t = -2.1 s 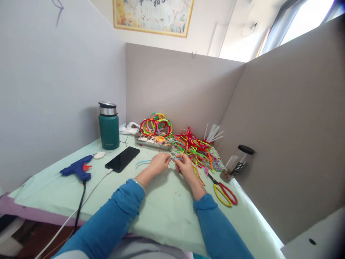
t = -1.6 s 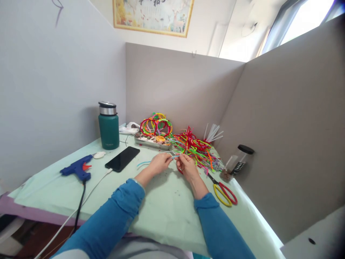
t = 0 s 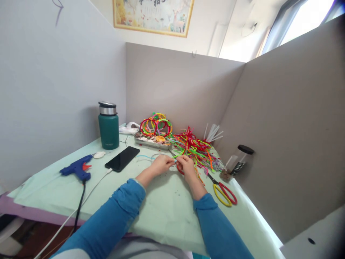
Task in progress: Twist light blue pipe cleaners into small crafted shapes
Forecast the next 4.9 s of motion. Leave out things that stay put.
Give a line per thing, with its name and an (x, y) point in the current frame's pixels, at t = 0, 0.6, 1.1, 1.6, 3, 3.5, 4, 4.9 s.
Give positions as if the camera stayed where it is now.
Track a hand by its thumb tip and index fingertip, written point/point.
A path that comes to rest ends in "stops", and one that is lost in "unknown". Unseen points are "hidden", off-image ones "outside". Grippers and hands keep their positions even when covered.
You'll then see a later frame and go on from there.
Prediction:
light blue pipe cleaners: (175, 163) (173, 163) (172, 163) (172, 163) (171, 164) (170, 165) (170, 166) (171, 171)
left hand: (175, 163)/(171, 168) (169, 166)/(173, 165) (171, 159)/(173, 158) (172, 158)/(172, 159) (172, 159)/(175, 158) (172, 159)/(176, 157) (170, 157)/(175, 154) (171, 159)/(175, 158)
right hand: (177, 158)/(179, 162) (180, 154)/(179, 158) (179, 156)/(179, 159) (176, 158)/(176, 157) (174, 160)/(174, 154) (174, 159)/(173, 160) (176, 157)/(176, 159) (174, 159)/(174, 163)

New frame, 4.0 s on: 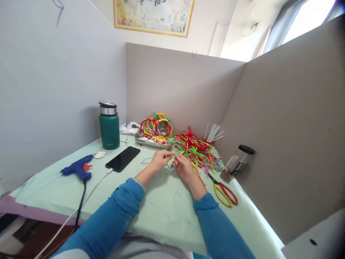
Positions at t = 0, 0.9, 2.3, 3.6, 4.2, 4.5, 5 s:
right hand: (177, 157)/(176, 159) (174, 159)/(175, 163) (175, 156)/(173, 163) (174, 158)/(173, 165) stops

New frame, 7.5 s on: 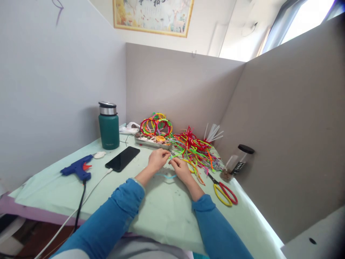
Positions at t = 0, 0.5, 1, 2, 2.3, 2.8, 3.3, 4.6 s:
light blue pipe cleaners: (169, 173) (168, 176) (168, 175) (169, 175) (169, 175) (169, 176) (170, 174) (173, 167)
left hand: (169, 154)/(170, 155) (169, 154)/(170, 155) (169, 156)/(170, 156) (171, 159)/(172, 161) (170, 160)/(171, 161) (171, 160)/(171, 161) (171, 160)/(170, 162) (171, 160)/(174, 158)

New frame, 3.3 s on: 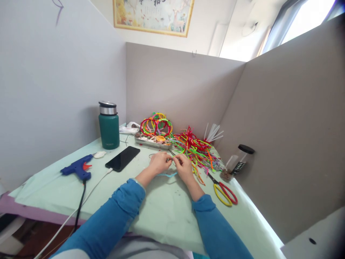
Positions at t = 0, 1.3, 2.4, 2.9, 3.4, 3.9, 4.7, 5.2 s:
light blue pipe cleaners: (170, 174) (173, 167) stops
left hand: (171, 160)/(170, 162) (171, 160)/(174, 158) (171, 158)/(172, 158) (170, 159)/(173, 157) (171, 159)/(174, 157) (171, 159)/(173, 159) (171, 160)/(175, 156) (171, 160)/(175, 156)

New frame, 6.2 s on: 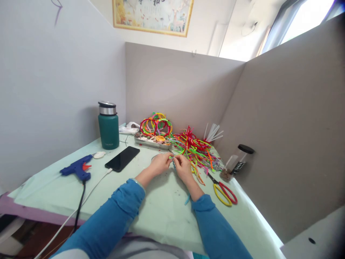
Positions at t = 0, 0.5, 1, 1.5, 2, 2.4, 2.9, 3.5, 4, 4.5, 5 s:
left hand: (171, 160)/(174, 157) (171, 161)/(174, 156) (171, 160)/(175, 156) (171, 160)/(172, 160) stops

